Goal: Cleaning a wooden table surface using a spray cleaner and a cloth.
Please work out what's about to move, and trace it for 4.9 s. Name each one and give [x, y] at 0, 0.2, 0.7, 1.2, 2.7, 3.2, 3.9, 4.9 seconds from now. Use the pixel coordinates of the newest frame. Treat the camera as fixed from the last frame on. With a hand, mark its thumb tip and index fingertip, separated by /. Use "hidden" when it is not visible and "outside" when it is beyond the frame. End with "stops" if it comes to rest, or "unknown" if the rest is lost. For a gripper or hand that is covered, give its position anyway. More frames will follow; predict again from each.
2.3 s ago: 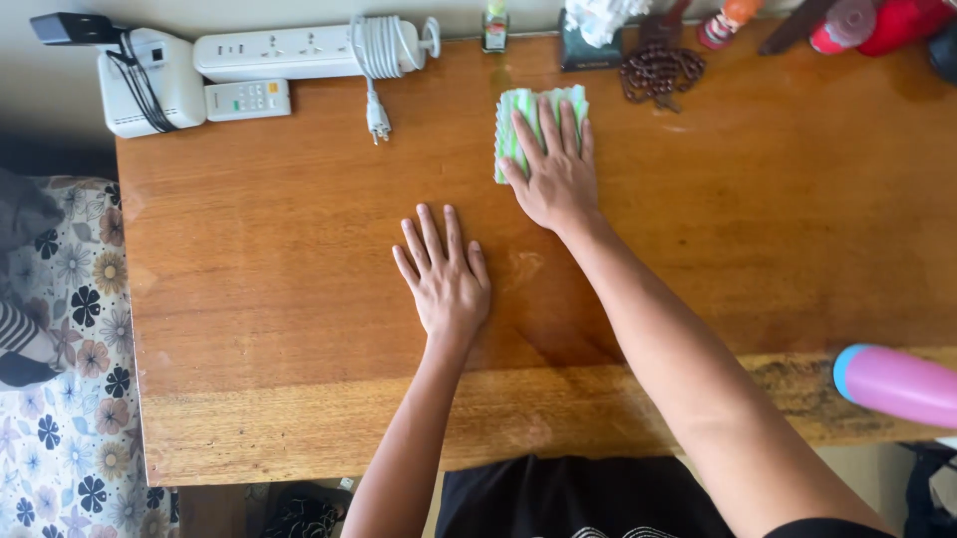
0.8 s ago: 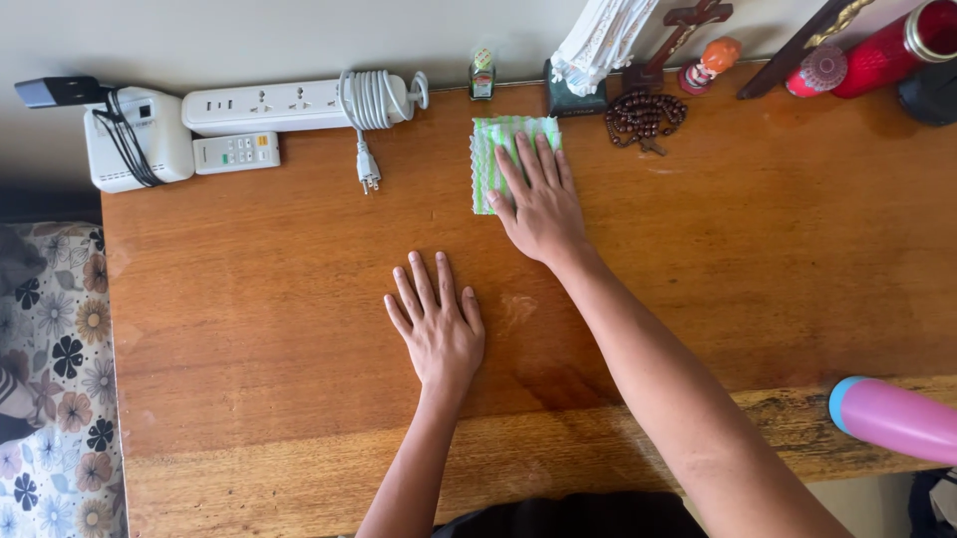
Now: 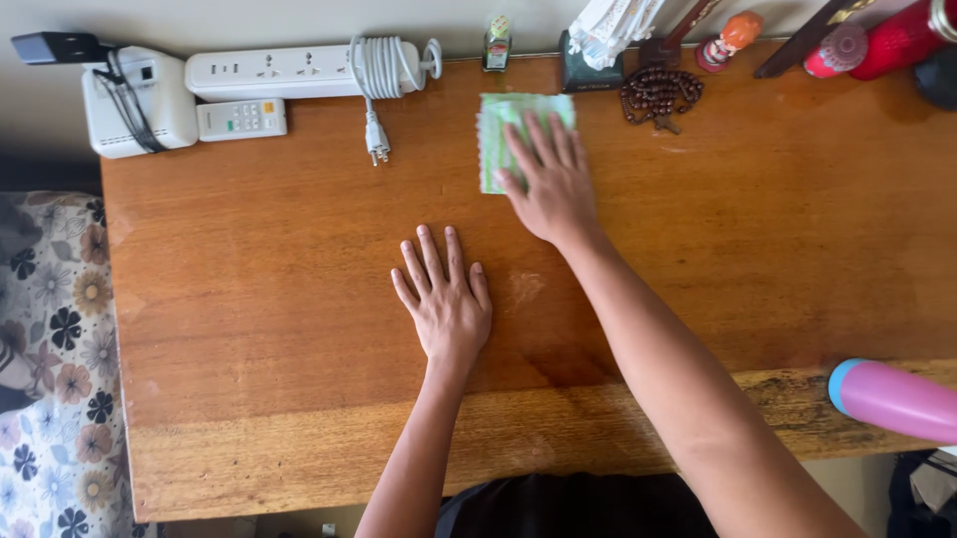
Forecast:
green and white striped cloth: [523, 140] [566, 143] [454, 135] [547, 198] [481, 459] [477, 483] [474, 474] [619, 433]
pink and blue spray bottle: [900, 400] [900, 400] [900, 400] [900, 400] [897, 475] outside outside [787, 526]
left hand: [474, 266]/[445, 228] [474, 265]/[445, 228] [473, 263]/[446, 226] [470, 257]/[448, 219] [536, 464]/[485, 413] [526, 512]/[508, 470] [527, 509]/[518, 468] [656, 494]/[660, 444]
right hand: [502, 172]/[511, 123] [535, 172]/[555, 125] [436, 168]/[436, 122] [517, 230]/[526, 185] [900, 436]/[923, 405] outside/[595, 531] outside/[561, 521] [794, 507]/[830, 487]

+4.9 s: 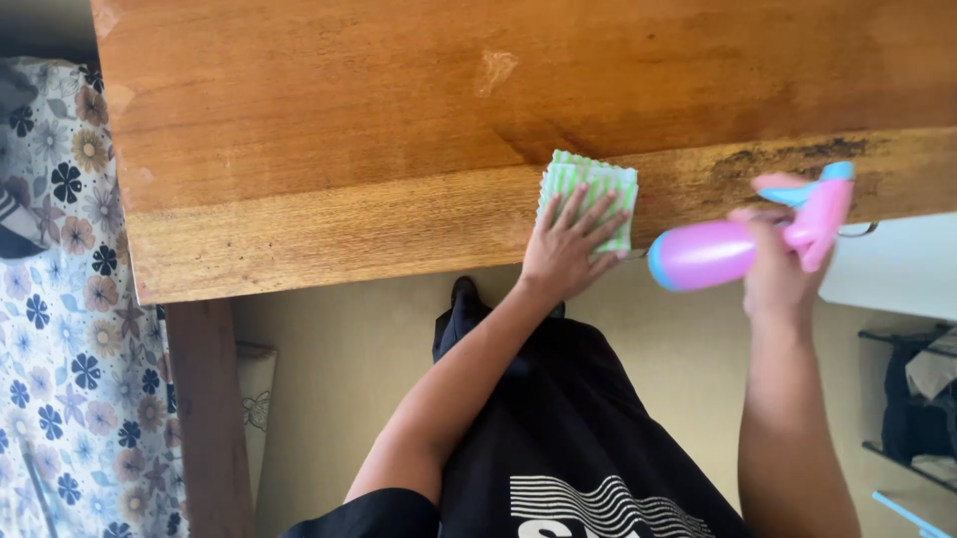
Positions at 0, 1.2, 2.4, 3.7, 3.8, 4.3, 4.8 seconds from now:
green and white striped cloth: [588, 203] [534, 151] outside [500, 215] [554, 204] [526, 241] [458, 239]
pink and blue spray bottle: [740, 244] [770, 194] stops
left hand: [623, 258]/[626, 209] [351, 105]/[333, 68] [351, 61]/[331, 21] [364, 94]/[337, 56] [383, 131]/[350, 90] [466, 315]/[442, 276] [422, 300]/[408, 263]
right hand: [745, 216]/[777, 187] [486, 161]/[516, 116] [390, 13]/outside [476, 239]/[485, 192] [526, 224]/[547, 177] [501, 266]/[516, 220] [434, 263]/[454, 219]

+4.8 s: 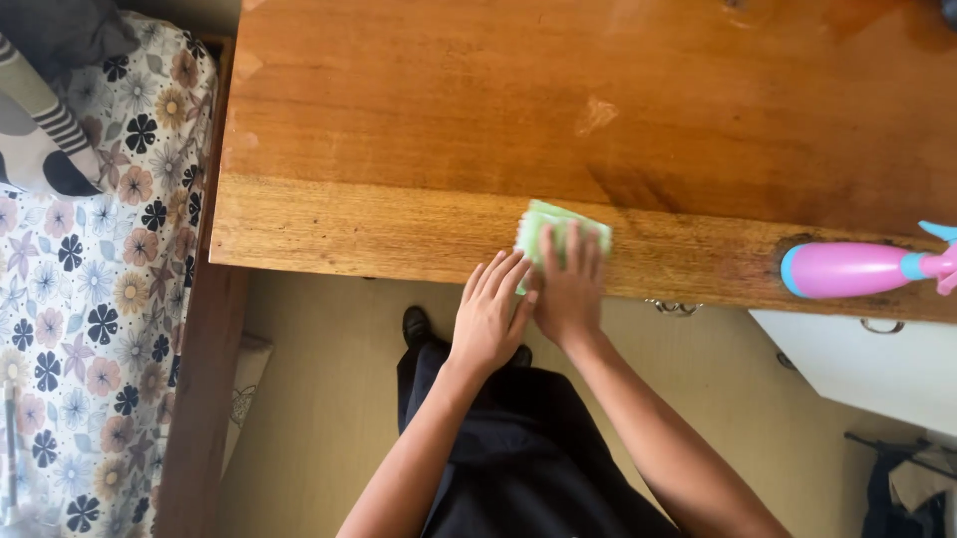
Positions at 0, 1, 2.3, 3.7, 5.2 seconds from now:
green and white striped cloth: [562, 247] [437, 210] [243, 162] [553, 164] [351, 139]
pink and blue spray bottle: [870, 269] [870, 269] [870, 269] [870, 269] [522, 239]
left hand: [532, 295]/[524, 257] [447, 234]/[433, 193] [206, 169]/[247, 170] [416, 221]/[414, 178] [395, 173]/[371, 134]
right hand: [534, 265]/[561, 227] [461, 245]/[461, 233] [217, 171]/[242, 127] [529, 158]/[555, 132] [500, 182]/[499, 181]

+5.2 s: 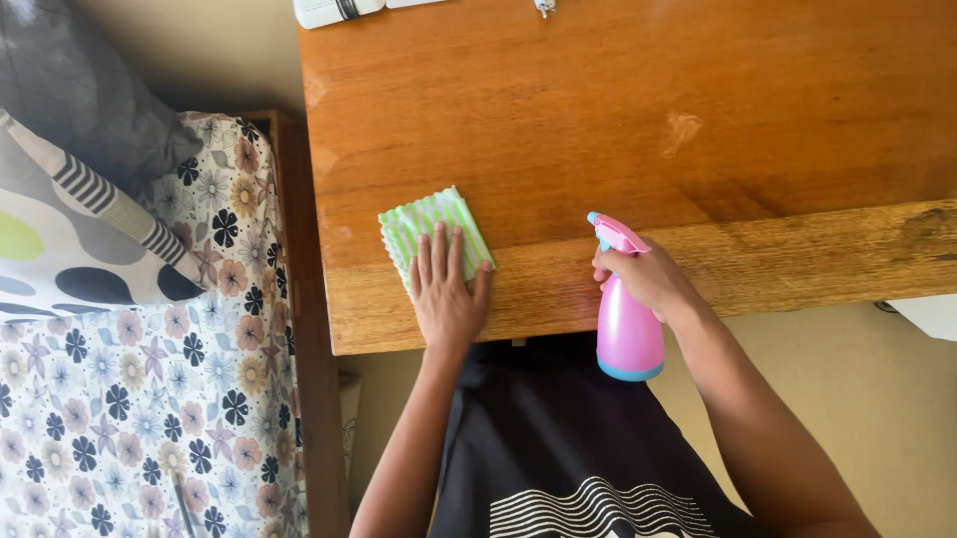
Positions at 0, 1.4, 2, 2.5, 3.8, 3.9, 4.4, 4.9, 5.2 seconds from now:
green and white striped cloth: [435, 239] [560, 177] [581, 158] [585, 121] [639, 174] [644, 139] [445, 102] [428, 136] [602, 121]
pink and blue spray bottle: [628, 306] [844, 231] [821, 248] stops
left hand: [485, 264]/[453, 229] [610, 204]/[574, 161] [530, 158]/[523, 121] [550, 35]/[540, 15] [460, 92]/[442, 60] [396, 139]/[374, 113] [367, 159]/[326, 133] [346, 149]/[304, 125] [325, 146]/[294, 122]
right hand: [601, 258]/[593, 252] [905, 197]/[921, 182] [550, 184]/[554, 145] [553, 144]/[561, 106] [601, 200]/[627, 158] [605, 159]/[639, 122] [422, 134]/[421, 95] [412, 179]/[403, 134] [559, 125]/[606, 98]

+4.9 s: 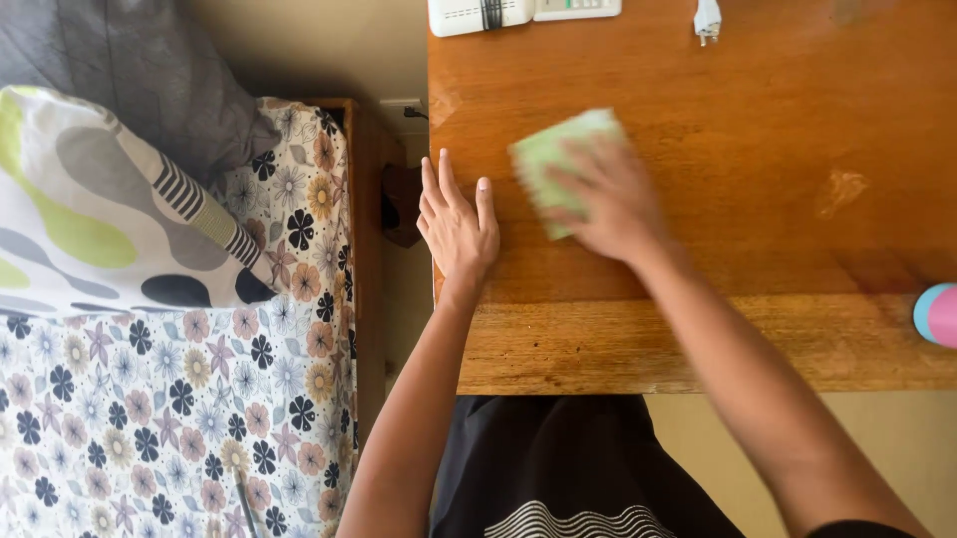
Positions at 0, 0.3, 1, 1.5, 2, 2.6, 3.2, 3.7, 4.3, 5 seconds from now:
green and white striped cloth: [573, 170] [766, 162] [550, 353] [509, 117] [540, 212] [646, 142] [639, 138] [581, 187] [495, 300] [680, 323]
left hand: [484, 182]/[439, 152] [466, 180]/[430, 150] [456, 275]/[445, 252] [480, 258]/[443, 238] [481, 263]/[444, 238] [481, 260]/[445, 239] [480, 259]/[444, 239] [479, 259]/[445, 239] [423, 236]/[463, 222] [548, 340]/[532, 296]
right hand: [548, 215]/[544, 165] [713, 162]/[773, 136] [529, 395]/[521, 350] [469, 142]/[481, 95] [504, 239]/[513, 194] [600, 172]/[622, 127] [598, 168]/[613, 122] [539, 220]/[550, 170] [463, 334]/[474, 285] [635, 336]/[661, 296]

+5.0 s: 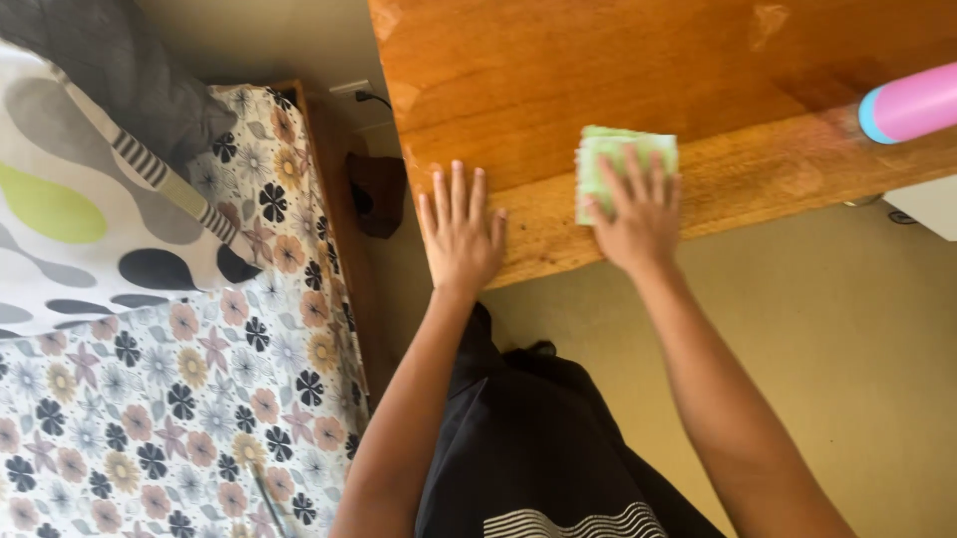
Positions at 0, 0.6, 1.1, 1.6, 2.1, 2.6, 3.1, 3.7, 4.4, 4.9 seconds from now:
green and white striped cloth: [627, 175] [524, 264] [735, 184] [735, 104] outside [747, 170] outside outside outside outside
pink and blue spray bottle: [912, 105] [912, 105] [912, 105] [912, 105] [912, 105] [912, 105] [912, 105] [956, 128] [908, 279] outside
left hand: [503, 213]/[479, 171] [494, 223]/[478, 190] [518, 232]/[481, 175] [621, 147]/[587, 106] [636, 136]/[602, 95] [642, 146]/[608, 105] [886, 170]/[892, 91] outside outside outside
right hand: [588, 198]/[605, 155] [500, 298]/[494, 265] [700, 183]/[724, 155] [701, 127]/[707, 87] outside [727, 190]/[724, 159] outside outside outside outside

